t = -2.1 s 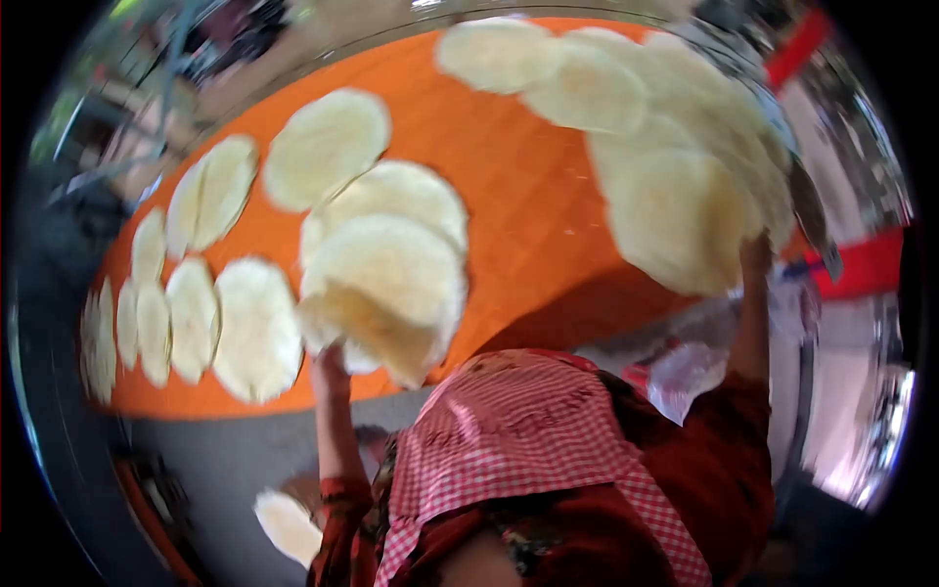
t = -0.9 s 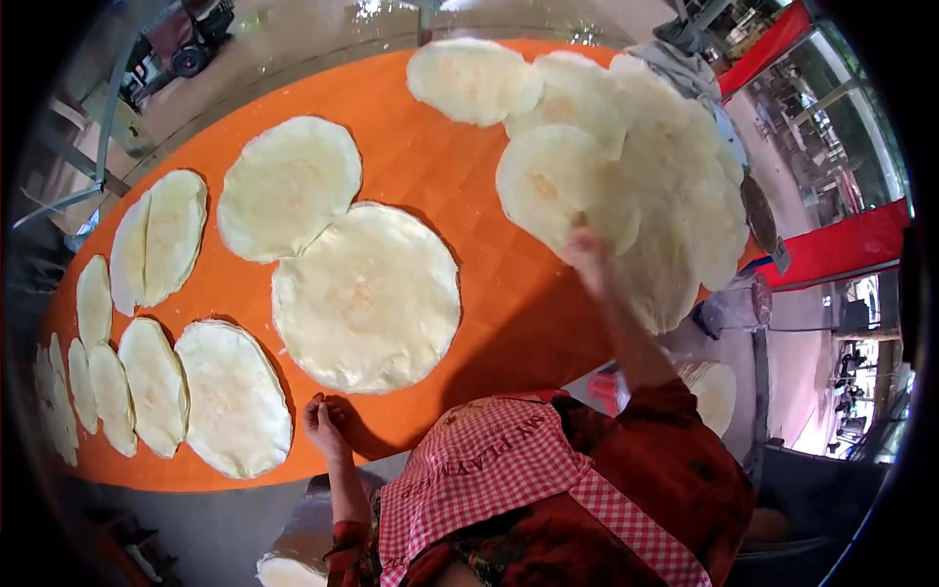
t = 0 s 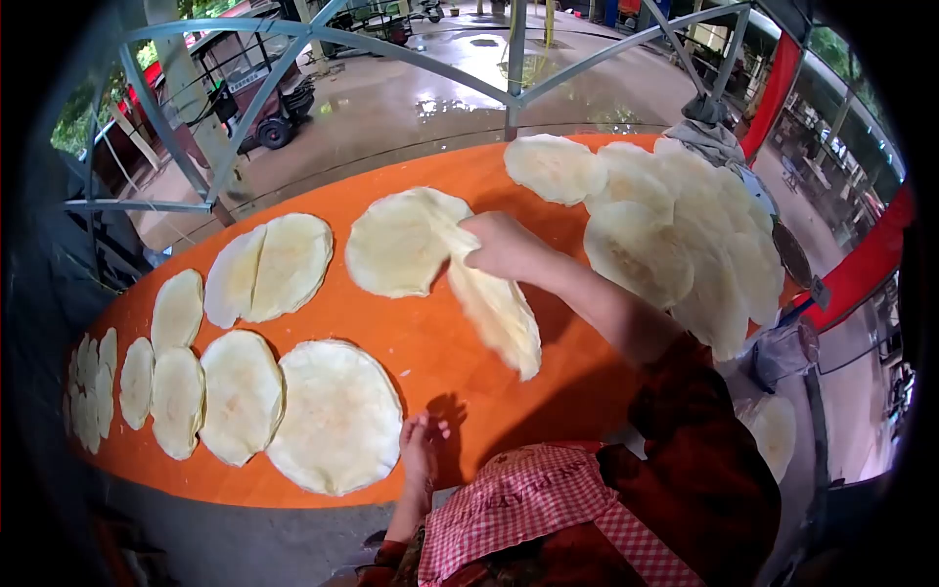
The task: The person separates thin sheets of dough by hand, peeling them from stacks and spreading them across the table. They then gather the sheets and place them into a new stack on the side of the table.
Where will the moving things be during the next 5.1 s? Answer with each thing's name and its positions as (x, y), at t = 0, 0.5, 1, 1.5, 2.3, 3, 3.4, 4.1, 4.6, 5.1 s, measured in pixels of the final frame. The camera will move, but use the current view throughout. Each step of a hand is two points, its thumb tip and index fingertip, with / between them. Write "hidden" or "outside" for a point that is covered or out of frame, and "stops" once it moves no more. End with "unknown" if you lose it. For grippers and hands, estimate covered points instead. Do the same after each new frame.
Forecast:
stack of round dough sheets: (491, 301) (439, 359) (437, 362) (435, 363) (422, 379) (442, 387) (447, 377) (431, 401) (409, 406) (411, 407)
thin round dough sheet: hidden hidden hidden hidden (450, 322) (650, 324) (617, 335) stops
thin round dough sheet: hidden hidden hidden hidden hidden hidden hidden (447, 366) (516, 287) (565, 229)
left hand: (419, 421)/(425, 413) (363, 425)/(398, 406) (376, 423)/(398, 405) (378, 425)/(396, 407) (397, 432)/(391, 421) (374, 427)/(391, 417) (380, 423)/(393, 417) (380, 430)/(381, 427) (356, 448)/(353, 440) (381, 445)/(374, 436)
right hand: (473, 263)/(466, 251) (409, 442)/(413, 417) (411, 419)/(411, 403) (415, 410)/(418, 402) (485, 321)/(488, 324) (694, 317)/(700, 317) (415, 433)/(413, 411) (452, 357)/(458, 360) (532, 230)/(531, 228) (578, 251)/(580, 251)

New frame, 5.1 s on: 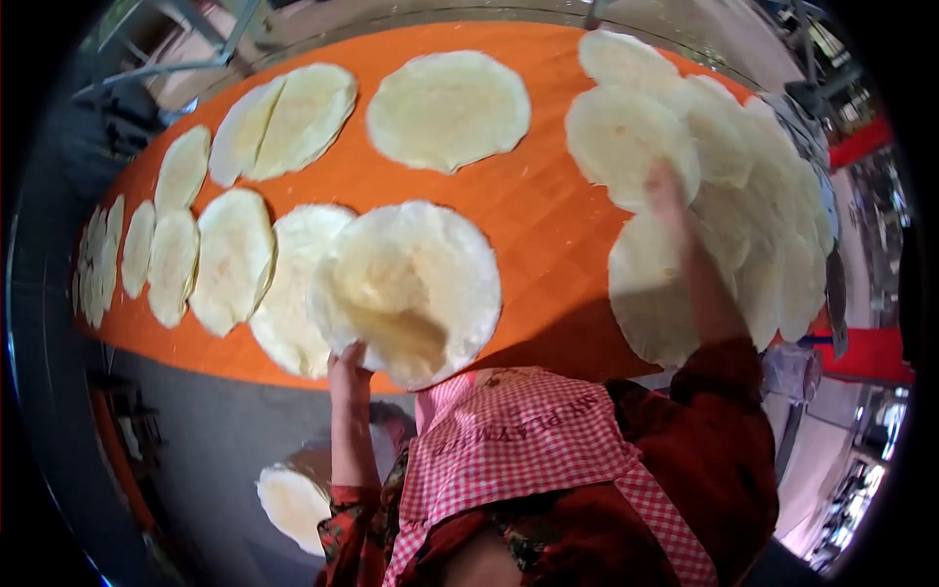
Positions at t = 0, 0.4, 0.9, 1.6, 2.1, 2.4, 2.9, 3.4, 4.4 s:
stack of round dough sheets: (406, 293) (416, 257) (507, 17) (552, 54) stops
stack of round dough sheets: (448, 112) (448, 112) (448, 112) (449, 104) (319, 75) (328, 260) (330, 267) (330, 264) (322, 293)
left hand: (359, 342)/(354, 329) (368, 305)/(373, 289) (447, 293)/(446, 289) (455, 290)/(453, 283) (372, 269)/(384, 261) (262, 298)/(291, 282) (280, 305)/(294, 286) (291, 307)/(301, 290) (253, 319)/(260, 305)
right hand: (641, 175)/(643, 176) (392, 298)/(377, 278) (574, 3)/outside (502, 121)/(510, 129) (312, 108)/(315, 92) (310, 337)/(308, 304) (320, 309)/(325, 300) (302, 327)/(311, 292) (505, 221)/(503, 211)

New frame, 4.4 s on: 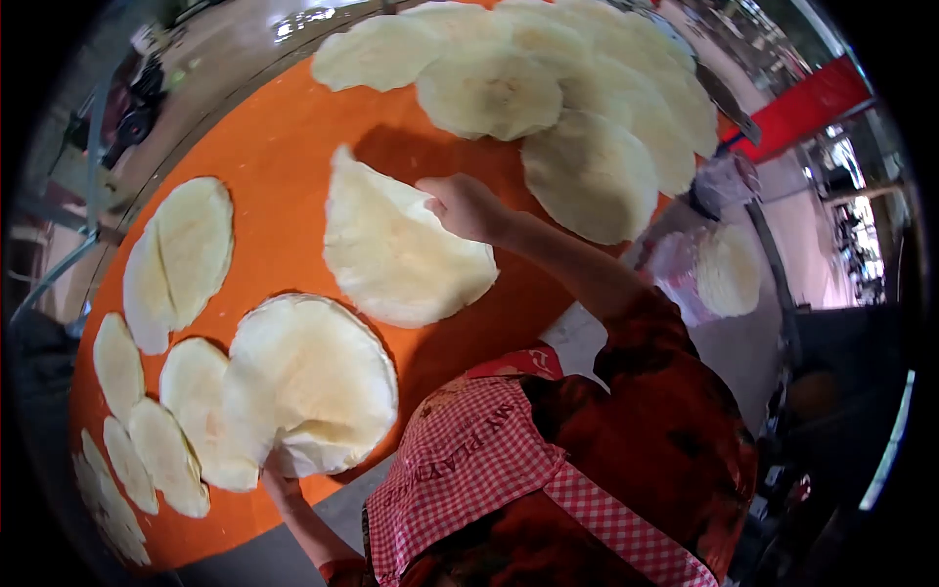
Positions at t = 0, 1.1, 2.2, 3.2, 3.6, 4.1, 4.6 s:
stack of round dough sheets: (311, 384) (248, 372) (474, 153) (474, 153) (474, 153) (474, 153) hidden
thin round dough sheet: (399, 249) (490, 281) stops
stack of round dough sheets: (310, 382) (310, 382) (314, 379) (264, 394) (267, 387) (300, 378) (300, 377)
thin round dough sheet: hidden hidden hidden hidden hidden (318, 236) (249, 118)
left hand: (272, 449)/(268, 433) (220, 470)/(225, 433) (326, 464)/(327, 460) (251, 461)/(263, 430) (279, 448)/(266, 428) (283, 444)/(272, 432) (289, 452)/(279, 442)
right hand: (436, 200)/(429, 194) (258, 358)/(247, 351) (351, 337)/(361, 319) (289, 454)/(277, 434) (280, 432)/(279, 423) (292, 216)/(296, 212) (165, 224)/(174, 215)

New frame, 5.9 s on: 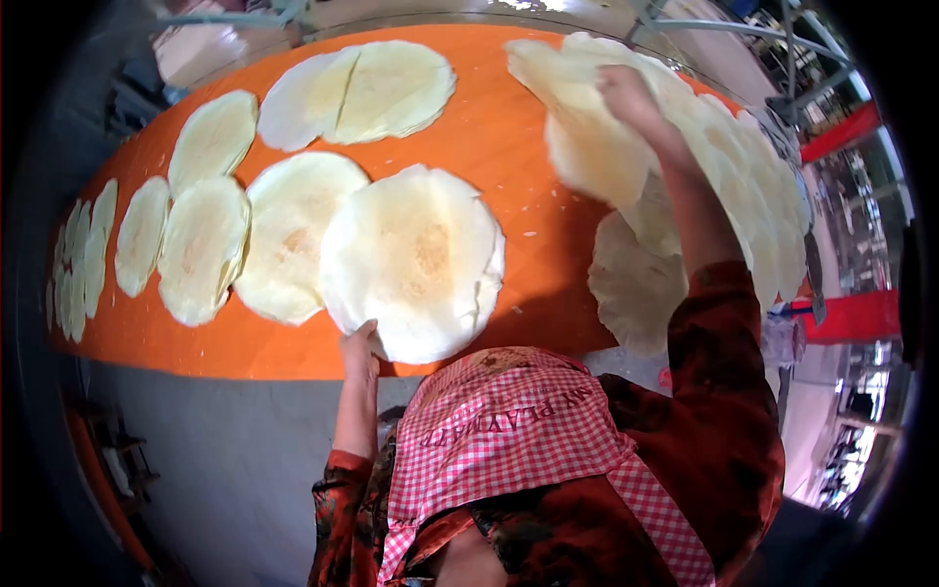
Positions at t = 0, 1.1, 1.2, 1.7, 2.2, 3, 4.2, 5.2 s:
stack of round dough sheets: (412, 264) (414, 262) (413, 260) (417, 256) (424, 254) (435, 238) (602, 103) (602, 103)
thin round dough sheet: (587, 125) (657, 186) (657, 186) (657, 186) (657, 186) (657, 186) (657, 186) hidden
left hand: (374, 322)/(365, 314) (379, 310)/(372, 298) (377, 301)/(378, 294) (358, 318)/(369, 301) (373, 315)/(373, 311) (409, 308)/(406, 297) (412, 280)/(408, 271) (404, 318)/(409, 306)
right hand: (591, 87)/(592, 94) (570, 230)/(567, 214) (450, 292)/(447, 256) (392, 313)/(385, 295) (452, 214)/(450, 212) (434, 299)/(432, 283) (544, 127)/(542, 125) (267, 138)/(270, 127)

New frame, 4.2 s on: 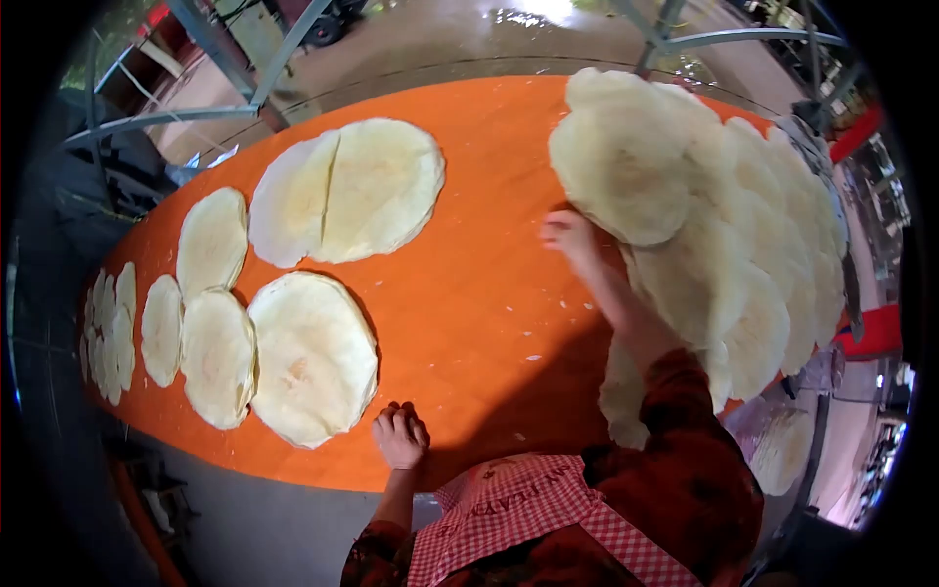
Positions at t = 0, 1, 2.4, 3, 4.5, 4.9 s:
stack of round dough sheets: (346, 191) (350, 194) (361, 142) (337, 344) (366, 347) (350, 354)
thin round dough sheet: hidden hidden hidden hidden (407, 215) (487, 222)
left hand: (409, 420)/(404, 412) (407, 450)/(411, 439) (397, 448)/(403, 442) (260, 417)/(286, 396) (308, 420)/(306, 402) (275, 422)/(293, 407)
right hand: (547, 224)/(545, 220) (258, 251)/(260, 238) (306, 101)/(309, 91) (317, 445)/(311, 419) (413, 182)/(418, 179) (557, 212)/(555, 200)

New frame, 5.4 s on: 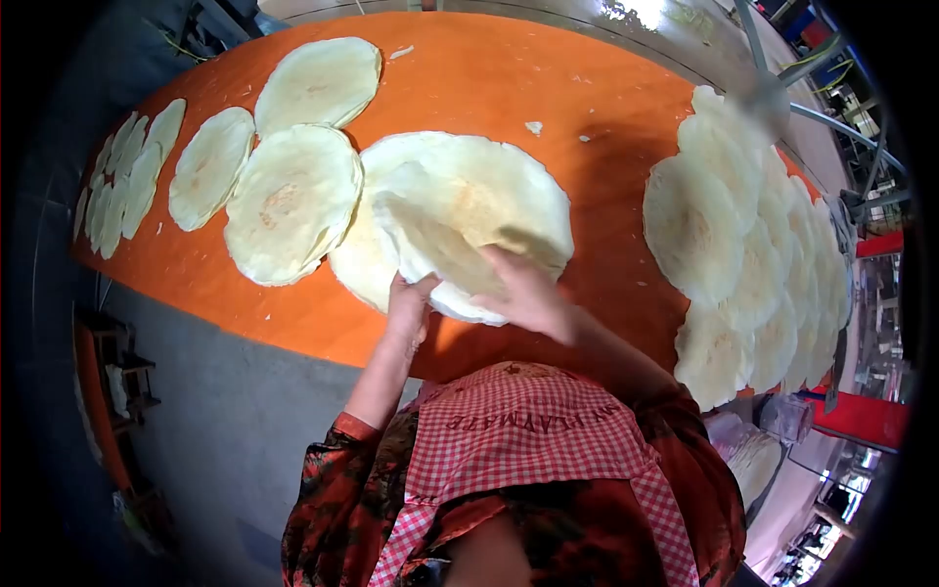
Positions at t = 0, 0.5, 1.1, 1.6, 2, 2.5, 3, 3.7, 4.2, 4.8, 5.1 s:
stack of round dough sheets: (472, 227) (463, 248) (463, 248) (472, 240) (456, 244) (450, 246) (458, 246) (467, 248) (410, 252) (404, 266) (400, 265)
thin round dough sheet: hidden (458, 213) (590, 147) (661, 79) (661, 102) (661, 102) (661, 102) (661, 102) (661, 102) hidden hidden
thin round dough sheet: hidden hidden hidden hidden hidden hidden hidden hidden (552, 187) (669, 179) (661, 123)
left hand: (438, 276)/(430, 255) (426, 281)/(421, 267) (403, 301)/(396, 282) (383, 295)/(402, 279) (398, 291)/(404, 278) (400, 291)/(409, 280) (419, 294)/(417, 280) (425, 286)/(419, 279) (346, 296)/(348, 281) (344, 332)/(335, 299) (348, 333)/(334, 307)
right hand: (481, 294)/(482, 251) (483, 240)/(490, 246) (610, 111)/(614, 115) (709, 124)/(708, 129) (482, 262)/(484, 241) (448, 293)/(443, 281) (436, 303)/(431, 285) (441, 287)/(447, 292) (607, 179)/(605, 174) (709, 153)/(706, 145) (709, 147)/(734, 145)

